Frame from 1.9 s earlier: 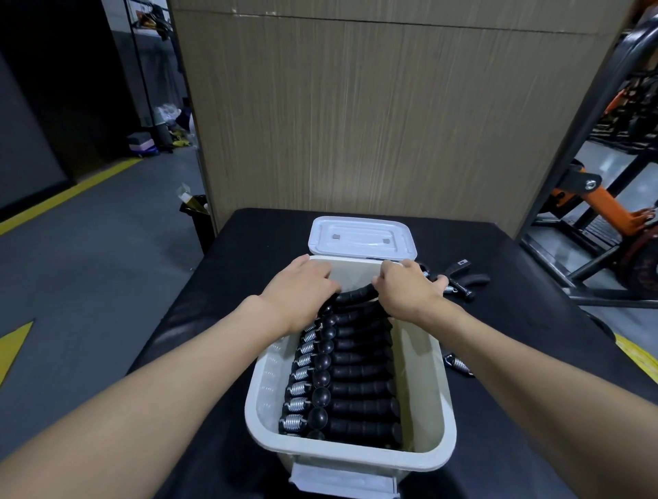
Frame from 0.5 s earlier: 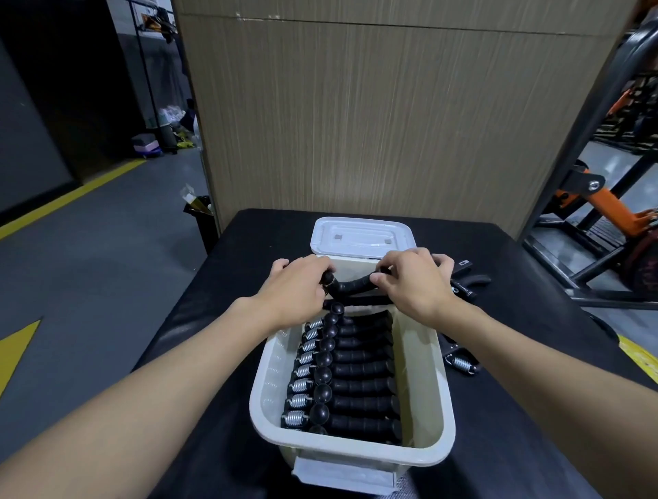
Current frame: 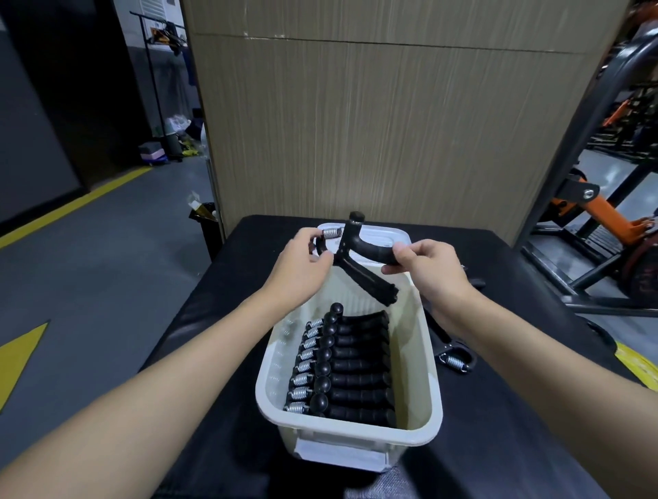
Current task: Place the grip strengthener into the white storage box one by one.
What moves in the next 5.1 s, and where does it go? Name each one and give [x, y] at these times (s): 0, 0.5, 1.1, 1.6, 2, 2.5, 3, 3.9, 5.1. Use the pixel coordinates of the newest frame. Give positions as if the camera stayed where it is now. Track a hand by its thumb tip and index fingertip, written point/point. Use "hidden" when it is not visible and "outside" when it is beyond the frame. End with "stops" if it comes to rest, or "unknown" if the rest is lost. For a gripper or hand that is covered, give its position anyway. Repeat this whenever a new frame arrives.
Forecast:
white storage box: [349, 360] [349, 360] [349, 360] [349, 360] [349, 360] [354, 362] [358, 354] [338, 342] [344, 351]
black grip strengthener: [353, 255] [356, 292] [371, 349] [366, 366] [363, 366] [358, 333] stops
black grip strengthener: [449, 349] [449, 349] [449, 349] [449, 349] [449, 349] [449, 349] [449, 349] [449, 349] [493, 292]
left hand: [328, 250]/[326, 235] [340, 272]/[347, 263] [311, 306]/[312, 278] [293, 317]/[309, 300] [284, 317]/[308, 284] [278, 325]/[288, 282] [291, 276]/[294, 253] [245, 287]/[242, 292] [280, 300]/[276, 290]
right hand: [398, 240]/[397, 255] [377, 290]/[389, 267] [388, 328]/[393, 323] [383, 354]/[385, 345] [385, 354]/[375, 337] [423, 351]/[409, 334] [438, 356]/[429, 352] [404, 274]/[417, 293] [474, 315]/[489, 302]

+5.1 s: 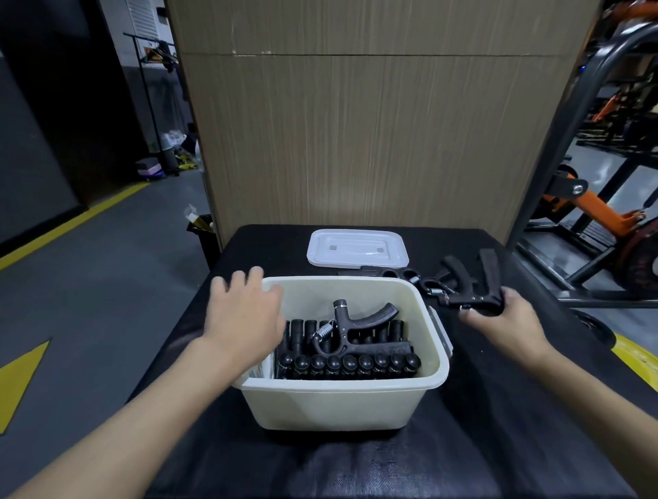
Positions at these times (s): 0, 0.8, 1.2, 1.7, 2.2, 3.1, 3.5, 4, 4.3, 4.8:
black grip strengthener: [478, 288] [372, 301] [358, 306] [361, 301] [355, 252] [349, 305] [350, 306] [345, 326] stops
left hand: [273, 305]/[269, 295] [345, 293]/[350, 283] [334, 302]/[339, 292] [331, 300]/[337, 291] [336, 276]/[335, 274] [317, 304]/[333, 288] [324, 303]/[319, 319] [321, 322]/[318, 328] [322, 326]/[319, 329] [325, 325]/[326, 328]
right hand: [462, 311]/[476, 298] [398, 270]/[386, 290] [386, 295]/[397, 302] [382, 282]/[385, 269] [353, 280]/[355, 274] [375, 301]/[364, 306] [378, 298]/[371, 281] [367, 316]/[360, 303] [367, 316]/[363, 304] [377, 313]/[367, 303]

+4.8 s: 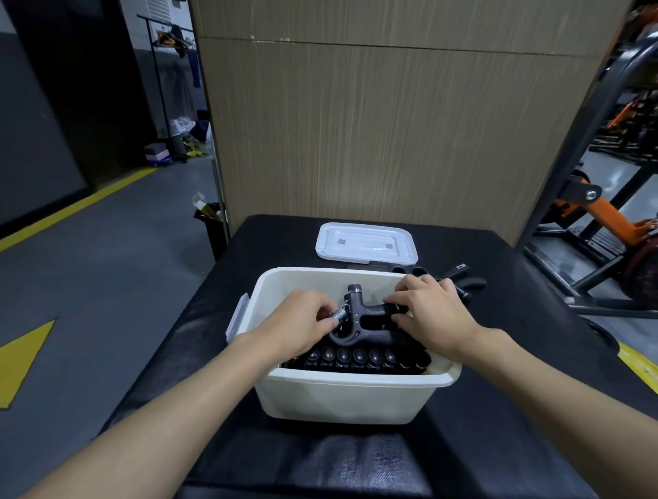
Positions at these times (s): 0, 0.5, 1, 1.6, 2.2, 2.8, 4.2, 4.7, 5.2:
white storage box: [347, 347] [347, 347] [343, 347] [337, 349] [329, 345] [331, 337] [340, 335] stops
black grip strengthener: [367, 320] [366, 320] [328, 296] stops
black grip strengthener: hidden hidden hidden hidden [417, 285] [413, 297] [414, 245] [373, 291] [376, 309]
left hand: [335, 317]/[337, 320] [331, 315]/[334, 319] [304, 275]/[322, 265] [276, 279]/[287, 279] [270, 291]/[273, 293] [272, 292]/[285, 264] [276, 296]/[279, 266] stops
right hand: [389, 308]/[378, 297] [388, 311]/[381, 298] [439, 351]/[454, 366] [429, 320]/[427, 344] [395, 310]/[386, 312] [393, 328]/[390, 316] [414, 216]/[413, 206] [367, 250]/[373, 256] [369, 272]/[382, 282]

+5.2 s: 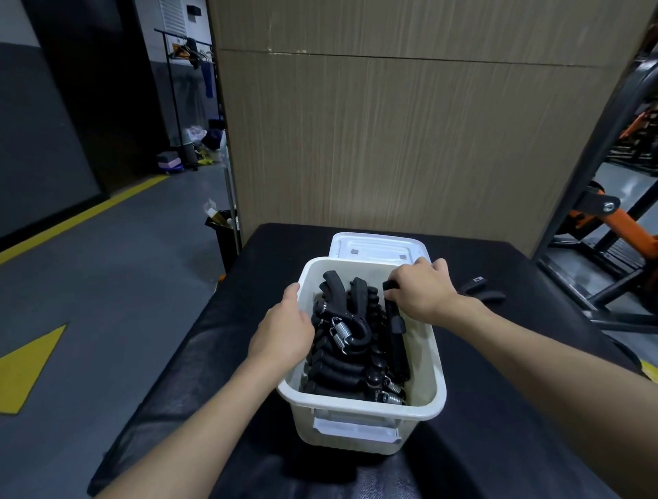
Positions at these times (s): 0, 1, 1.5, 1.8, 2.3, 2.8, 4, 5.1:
black grip strengthener: [396, 324] [413, 320] [413, 319] [413, 318] [413, 318] [417, 321] [423, 322] [424, 318]
black grip strengthener: hidden [426, 292] [424, 301] [423, 292] [424, 291] [468, 281] [423, 288] [422, 315]
left hand: [294, 309]/[296, 277] [421, 321]/[420, 309] [422, 326]/[420, 310] [422, 324]/[418, 310] [422, 326]/[421, 310] [404, 296]/[415, 297] [413, 272]/[400, 264] [396, 303]/[394, 309]
right hand: [388, 285]/[401, 295] [452, 302]/[435, 299] [404, 328]/[412, 310] [403, 320]/[399, 308] [412, 315]/[416, 314] [486, 275]/[489, 270] [402, 244]/[403, 235] [409, 329]/[404, 310]

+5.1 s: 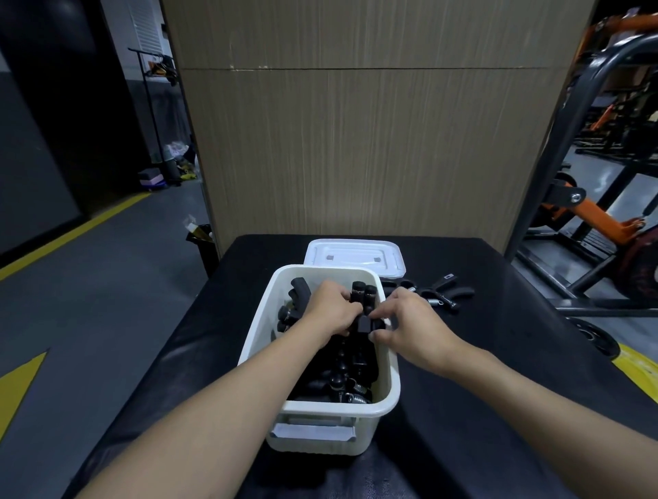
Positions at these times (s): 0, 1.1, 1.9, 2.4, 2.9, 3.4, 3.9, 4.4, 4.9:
white storage box: [321, 357] [321, 357] [321, 357] [322, 357] [321, 357] [344, 351] [345, 348] [343, 340] [337, 338]
black grip strengthener: [374, 319] [375, 322] [376, 326] [321, 290] stops
black grip strengthener: [361, 317] [363, 320] [367, 325] [364, 324] [321, 292] stops
left hand: [358, 306]/[357, 312] [357, 306]/[354, 314] [357, 306]/[376, 286] [360, 294]/[362, 277] [283, 295]/[296, 272] [297, 275]/[296, 275] [289, 277]/[272, 279] [269, 280]/[269, 288] [250, 288]/[253, 288]
right hand: [368, 331]/[364, 313] [375, 331]/[372, 321] [375, 334]/[374, 324] [367, 355]/[381, 312] [391, 371]/[384, 367] [393, 356]/[414, 338] [405, 337]/[435, 312] [402, 335]/[418, 327] [413, 311]/[397, 296]

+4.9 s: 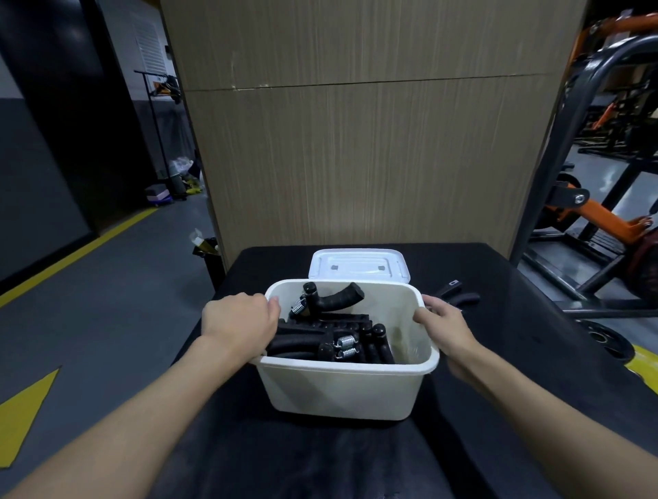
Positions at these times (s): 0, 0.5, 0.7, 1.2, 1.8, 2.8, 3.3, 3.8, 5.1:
black grip strengthener: [452, 295] [452, 295] [452, 295] [451, 306] [445, 249] [385, 332] [378, 334] [379, 339] [384, 349]
left hand: [256, 302]/[260, 302] [284, 297]/[287, 305] [289, 299]/[288, 312] [291, 301]/[289, 314] [293, 311]/[287, 329] [283, 312]/[283, 327] [282, 311]/[282, 329] [281, 313]/[281, 330] [295, 315]/[288, 326]
right hand: [418, 320]/[401, 306] [423, 308]/[418, 316] [415, 319]/[419, 300] [446, 324]/[453, 331] [461, 266]/[457, 261] [411, 321]/[402, 320] [404, 332]/[394, 324] [416, 340]/[405, 338] unknown

